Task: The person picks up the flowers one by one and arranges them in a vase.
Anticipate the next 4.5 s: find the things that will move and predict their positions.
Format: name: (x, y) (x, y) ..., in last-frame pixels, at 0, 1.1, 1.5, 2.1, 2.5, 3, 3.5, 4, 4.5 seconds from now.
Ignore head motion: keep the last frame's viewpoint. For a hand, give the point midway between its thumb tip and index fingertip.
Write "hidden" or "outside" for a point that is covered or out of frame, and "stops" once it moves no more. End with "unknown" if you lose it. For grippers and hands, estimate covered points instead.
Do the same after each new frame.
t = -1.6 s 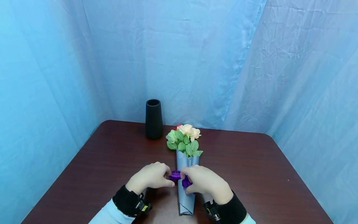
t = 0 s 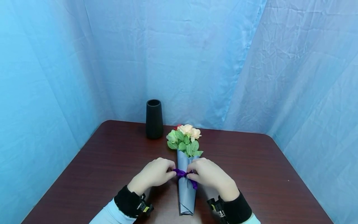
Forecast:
left hand: (176, 174) (174, 171) (173, 171) (172, 172) (171, 171) (170, 168) (169, 166) (168, 163) (166, 160)
right hand: (188, 176) (191, 172) (193, 172) (197, 172) (199, 170) (203, 168) (205, 167) (208, 165) (211, 161)

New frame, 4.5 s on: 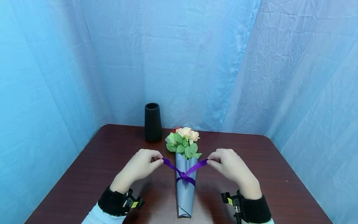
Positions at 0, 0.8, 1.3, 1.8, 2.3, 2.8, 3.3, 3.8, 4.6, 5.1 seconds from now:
left hand: (164, 162) (155, 154) (145, 153) (139, 159) (138, 161) (134, 149) (139, 141) (153, 148) (170, 160) (176, 170)
right hand: (209, 163) (218, 158) (228, 162) (229, 173) (229, 176) (236, 161) (234, 149) (224, 151) (203, 161) (195, 168)

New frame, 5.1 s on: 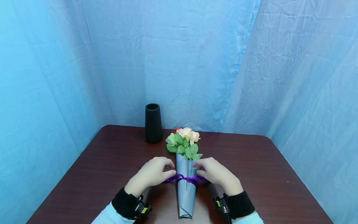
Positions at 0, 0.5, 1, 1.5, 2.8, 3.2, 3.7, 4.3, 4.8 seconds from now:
left hand: (177, 170) (180, 177) (181, 179) (181, 180) (182, 181) (181, 181) (178, 179) (182, 180) (182, 179)
right hand: (195, 169) (191, 177) (190, 182) (189, 183) (190, 180) (191, 181) (195, 178) (190, 181) (194, 179)

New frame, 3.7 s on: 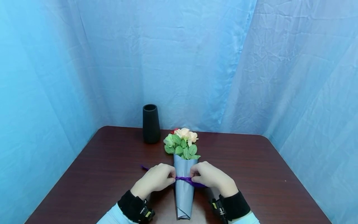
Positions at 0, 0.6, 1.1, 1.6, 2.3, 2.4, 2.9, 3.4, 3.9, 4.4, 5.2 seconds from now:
purple satin ribbon: (184, 179) (183, 182) (184, 179) (184, 181) (184, 178) (185, 178) (185, 175) (184, 173) (183, 174) (184, 185) (184, 186)
left hand: (176, 180) (180, 181) (180, 180) (181, 181) (180, 177) (180, 176) (178, 173) (173, 167) (167, 160) (160, 156) (148, 151)
right hand: (193, 179) (188, 182) (192, 180) (189, 183) (193, 178) (193, 178) (196, 175) (202, 171) (207, 166) (216, 163) (222, 163)

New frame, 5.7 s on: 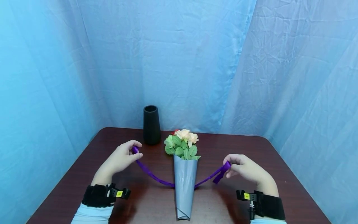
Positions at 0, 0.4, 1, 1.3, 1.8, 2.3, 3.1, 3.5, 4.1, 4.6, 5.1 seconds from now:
left hand: (143, 150) (139, 153) (134, 158) (130, 160) (126, 163) (125, 148) (145, 146) (155, 151) (165, 159) (171, 164) (176, 169)
right hand: (227, 166) (233, 166) (236, 170) (241, 170) (246, 166) (246, 154) (226, 156) (222, 159) (208, 166) (202, 169) (198, 171)

